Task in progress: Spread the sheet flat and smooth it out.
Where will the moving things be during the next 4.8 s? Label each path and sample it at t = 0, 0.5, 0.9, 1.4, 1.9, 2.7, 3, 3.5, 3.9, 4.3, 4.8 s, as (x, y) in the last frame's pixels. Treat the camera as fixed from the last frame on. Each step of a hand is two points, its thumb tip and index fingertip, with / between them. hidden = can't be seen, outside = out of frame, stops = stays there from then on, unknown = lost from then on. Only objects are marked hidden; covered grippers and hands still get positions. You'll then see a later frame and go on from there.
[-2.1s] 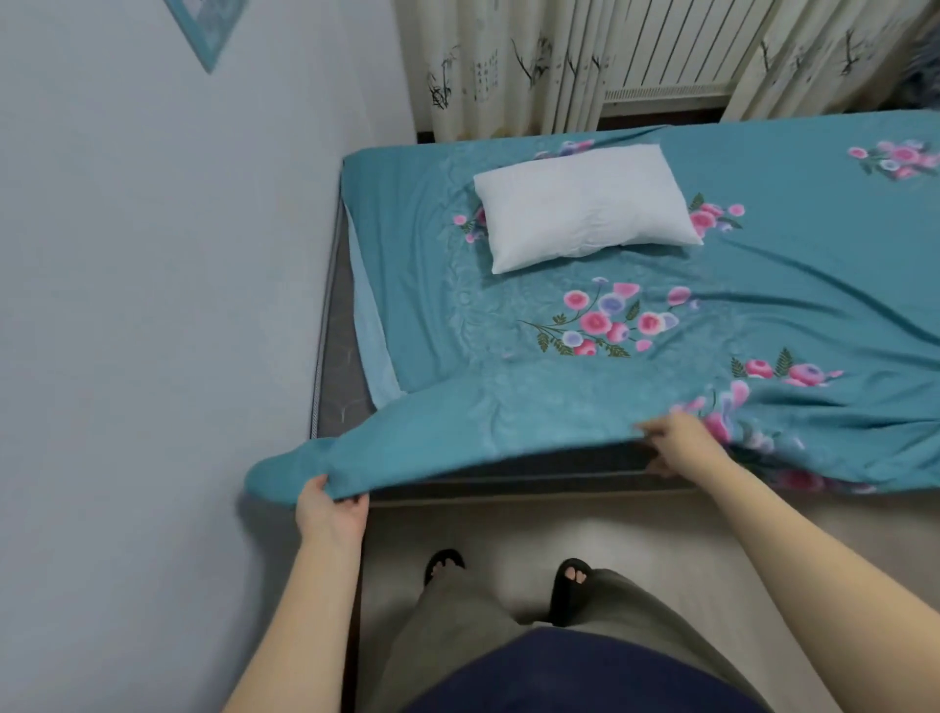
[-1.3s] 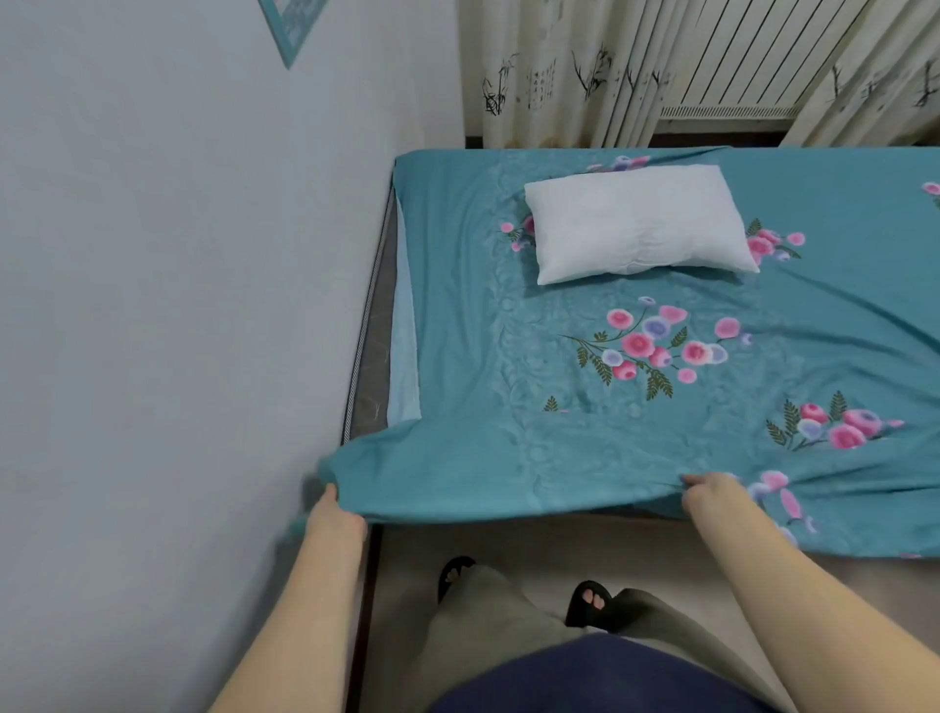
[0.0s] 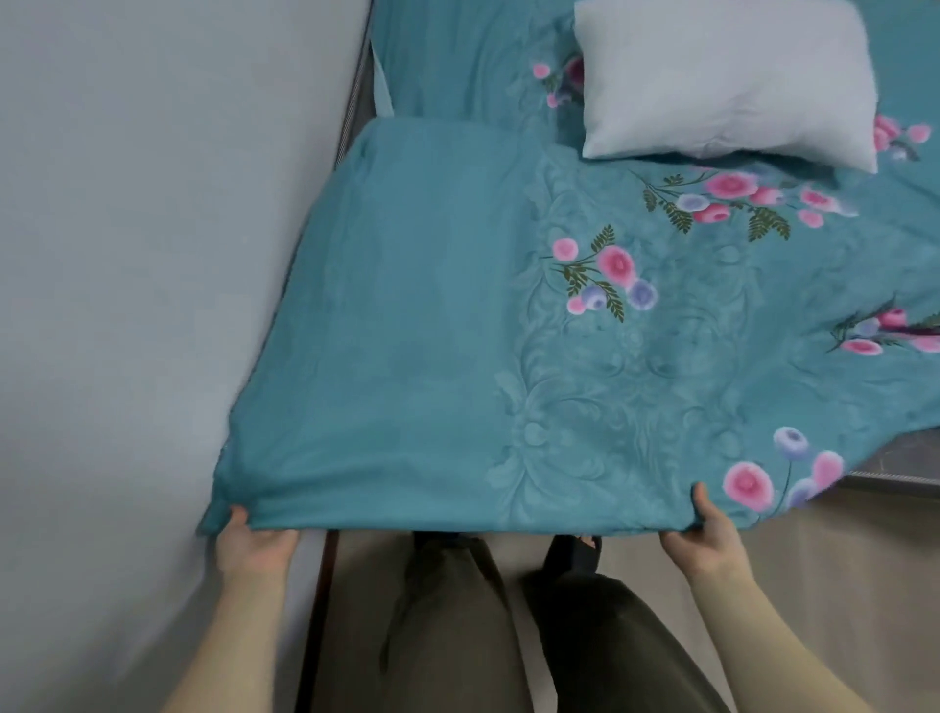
teal floral bed sheet: (602, 279) (568, 325) (573, 326) (584, 330) (673, 274) (924, 212) (937, 168) (822, 154) (658, 213) (589, 275) (564, 305)
left hand: (250, 484)/(261, 447) (291, 507)/(302, 491) (281, 515)/(291, 502) (310, 524)/(294, 545) (247, 431)/(249, 448) (125, 186)/(144, 155) outside (203, 257)/(195, 234) (235, 432)/(246, 409) (258, 530)/(266, 514) (309, 516)/(301, 518)
right hand: (690, 479)/(672, 469) (631, 524)/(621, 524) (645, 538)/(629, 525) (698, 507)/(699, 510) (593, 527)/(600, 456) (769, 397)/(771, 413) (905, 182)/(897, 197) (767, 330)/(770, 307) (664, 463)/(662, 459) (622, 571)/(625, 565) (592, 543)/(587, 537)

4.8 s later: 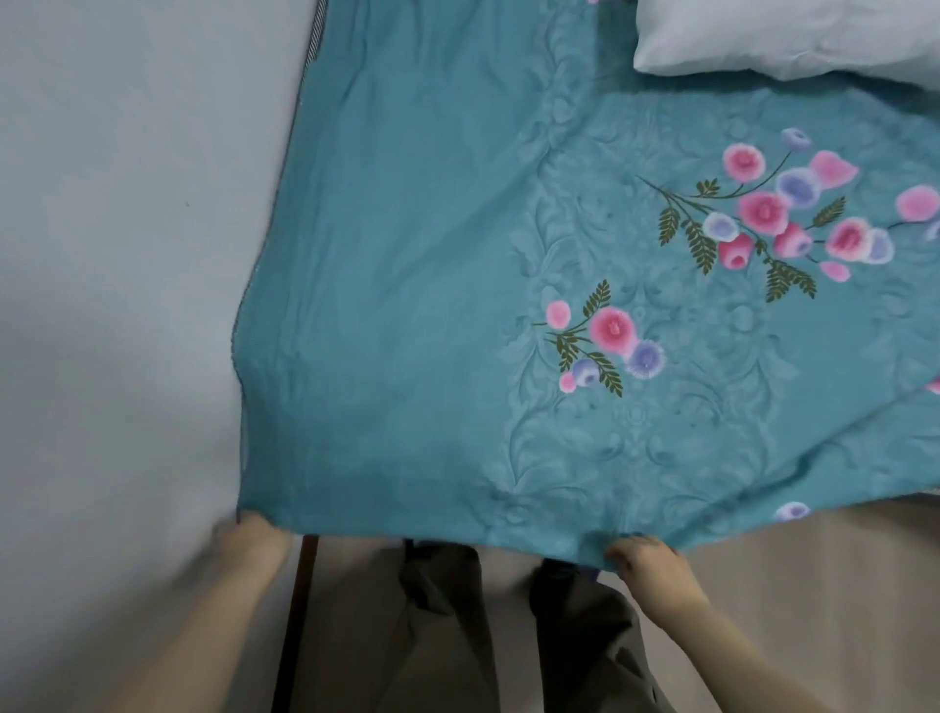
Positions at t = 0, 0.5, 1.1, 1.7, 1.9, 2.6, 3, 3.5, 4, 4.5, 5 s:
teal floral bed sheet: (595, 272) (621, 226) (668, 231) (859, 268) (893, 277) (892, 306) outside outside outside outside outside
left hand: (270, 525)/(263, 525) (338, 350)/(319, 304) (529, 365)/(524, 309) (686, 480)/(607, 419) (811, 502)/(737, 447) (857, 503)/(858, 478) (883, 501)/(885, 487) outside outside outside outside
right hand: (614, 565)/(606, 556) (622, 415)/(635, 368) (680, 364)/(701, 323) (834, 451)/(857, 430) (919, 474)/outside outside outside outside outside outside outside

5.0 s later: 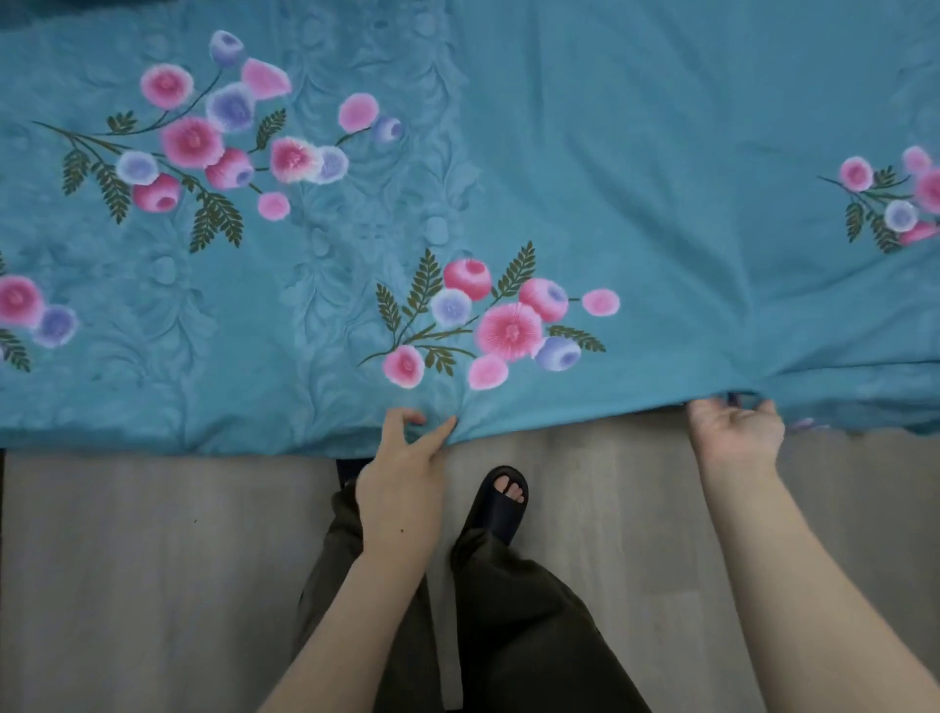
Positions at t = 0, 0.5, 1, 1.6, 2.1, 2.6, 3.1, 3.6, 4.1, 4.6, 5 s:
teal floral bed sheet: (470, 221) (465, 228) (465, 236) (458, 253) (428, 264) (430, 254) (513, 234) (646, 235) (722, 178) (764, 162) (765, 188)
left hand: (436, 451)/(449, 421) (366, 387)/(389, 376) (399, 422)/(395, 411) (403, 481)/(405, 488) (303, 443)/(321, 455) (288, 385)/(225, 371) (456, 435)/(452, 382) (572, 390)/(565, 345) (682, 443)/(634, 388) (748, 381)/(711, 410) (808, 429)/(755, 422)
right hand: (758, 378)/(738, 346) (753, 331)/(723, 313) (707, 359)/(692, 351) (721, 401)/(723, 411) (697, 411)/(702, 410) (669, 358)/(755, 321) (625, 395)/(653, 363) (656, 412)/(651, 370) (679, 403)/(660, 362) (897, 382)/(918, 365) (927, 412)/outside

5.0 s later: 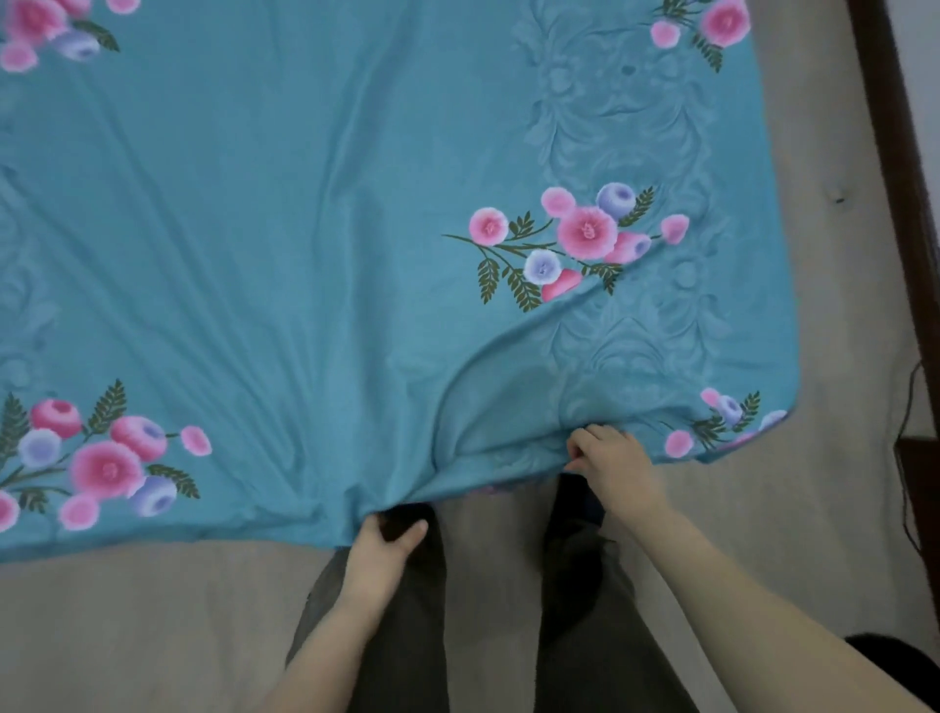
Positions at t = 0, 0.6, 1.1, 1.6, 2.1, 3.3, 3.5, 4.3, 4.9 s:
teal floral bed sheet: (367, 257) (419, 294) (428, 322) (482, 313) (563, 289) (701, 306) (671, 284) outside outside
left hand: (425, 521)/(397, 508) (476, 484)/(484, 488) (576, 522)/(558, 512) (638, 526)/(619, 514) (701, 542)/(665, 521) (852, 540)/(817, 493) outside/(896, 446) outside outside
right hand: (570, 485)/(580, 467) (637, 453)/(630, 432) (760, 389)/(774, 391) (774, 389)/(800, 404) (818, 353)/(840, 361) (856, 419)/(809, 370) (830, 391)/(785, 383) outside outside

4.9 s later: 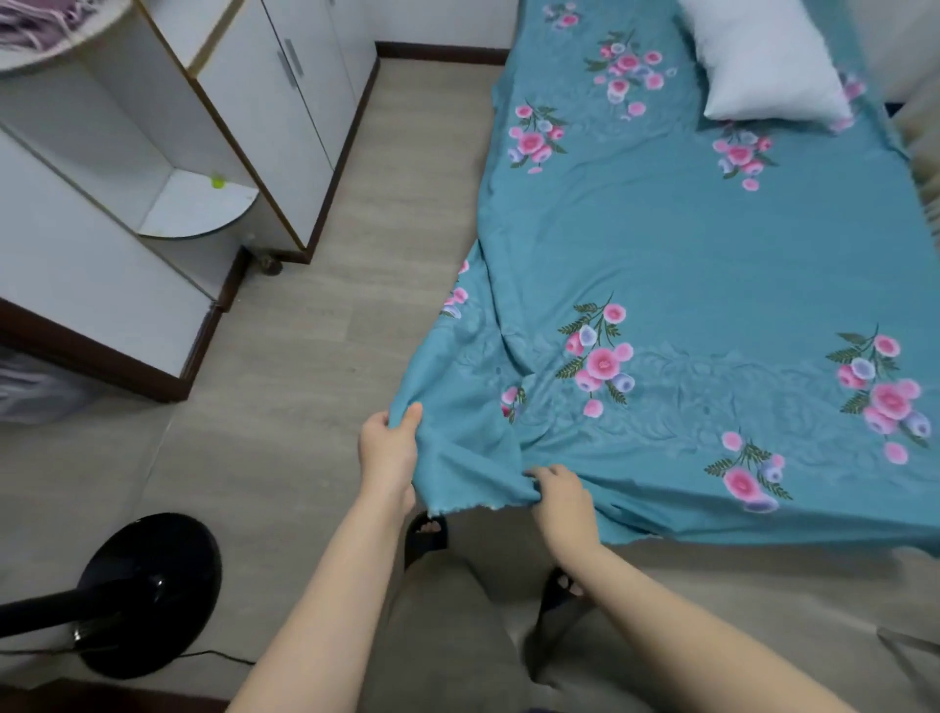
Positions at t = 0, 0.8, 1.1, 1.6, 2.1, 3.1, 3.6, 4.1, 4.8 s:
teal floral bed sheet: (690, 265) (732, 264) (754, 274) (841, 296) outside (728, 302) (634, 328) (608, 347) (645, 305)
left hand: (417, 407)/(420, 414) (579, 520)/(495, 449) (483, 487)/(491, 468) (552, 518)/(555, 506) (860, 569)/(878, 546) (416, 436)/(410, 454) (419, 458)/(419, 459) (420, 385)/(413, 389) (474, 423)/(481, 391)
right hand: (541, 501)/(528, 467) (571, 456)/(594, 483) (596, 493)/(585, 433) (730, 420)/(731, 449) outside (453, 568)/(430, 540) (407, 558)/(400, 555) (416, 524)/(407, 508) (570, 467)/(604, 445)

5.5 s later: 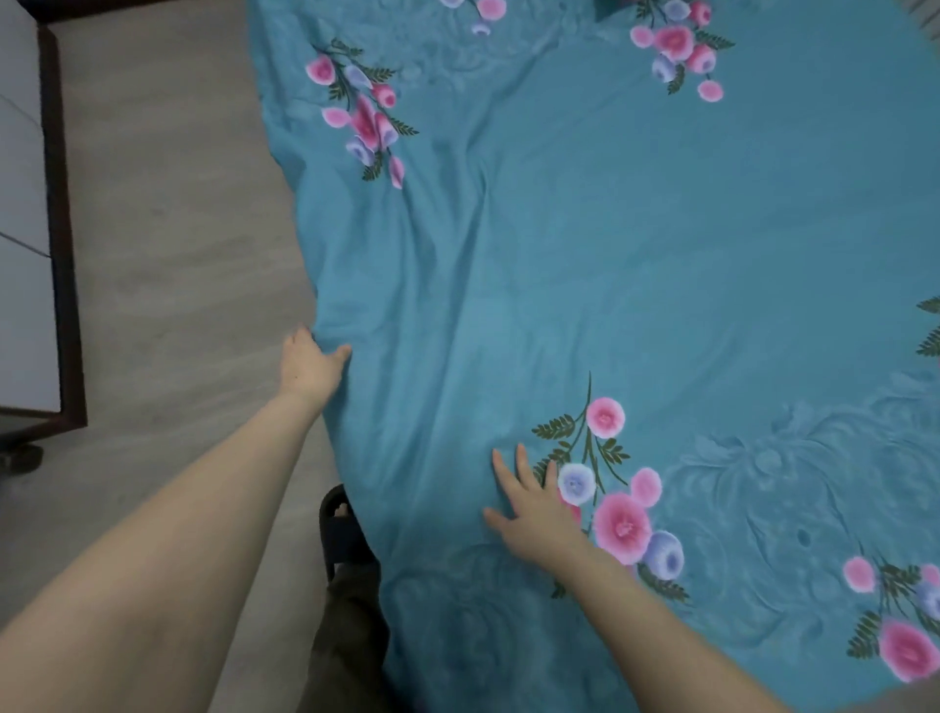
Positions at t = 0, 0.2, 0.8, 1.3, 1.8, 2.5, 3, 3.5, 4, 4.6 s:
teal floral bed sheet: (624, 309) (576, 305) (505, 256) (503, 242) (504, 207) (438, 81) (447, 39) (442, 14) outside outside
left hand: (348, 345)/(315, 334) (328, 307)/(319, 330) (281, 239)/(297, 269) (276, 234)/(269, 248) (320, 221)/(332, 186) (253, 60)/(254, 63) (290, 43)/(293, 34) (274, 13)/outside outside outside
right hand: (484, 505)/(493, 447) (388, 484)/(410, 432) (344, 425)/(370, 407) (338, 392)/(354, 397) (257, 331)/(256, 303) (277, 142)/(309, 149) (297, 110)/(307, 116) (274, 101)/(273, 91) outside/(308, 2) outside

